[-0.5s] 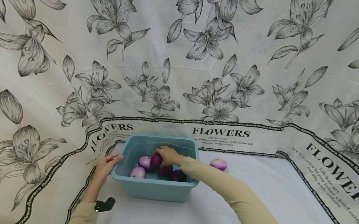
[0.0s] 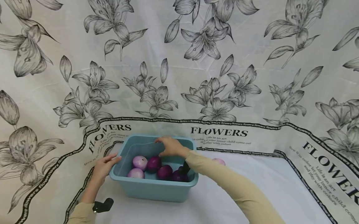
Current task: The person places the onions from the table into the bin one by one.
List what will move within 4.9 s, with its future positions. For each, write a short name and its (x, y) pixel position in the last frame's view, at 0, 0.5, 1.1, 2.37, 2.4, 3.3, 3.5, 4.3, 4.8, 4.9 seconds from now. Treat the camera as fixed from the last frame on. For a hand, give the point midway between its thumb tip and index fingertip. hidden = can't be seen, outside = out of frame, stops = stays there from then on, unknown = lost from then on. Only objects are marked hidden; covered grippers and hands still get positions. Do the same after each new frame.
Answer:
pale purple onion: (218, 164) (218, 164) (218, 164) (215, 164) (215, 164) (214, 162) (214, 157) (201, 137) (185, 131) (182, 131)
right hand: (163, 148) (180, 130) (208, 135) (216, 158) (216, 158) (216, 160) (216, 155) (202, 136) (186, 131) (182, 131)

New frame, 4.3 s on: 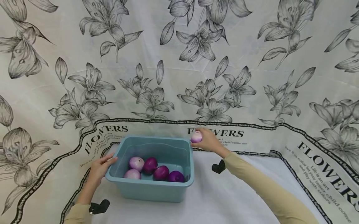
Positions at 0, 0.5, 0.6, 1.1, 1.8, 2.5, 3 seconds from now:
pale purple onion: (197, 137) (181, 131) (177, 131) (161, 140) (161, 159) (168, 163) (176, 166)
right hand: (198, 137) (182, 131) (178, 131) (163, 142) (164, 161) (170, 164) (173, 152)

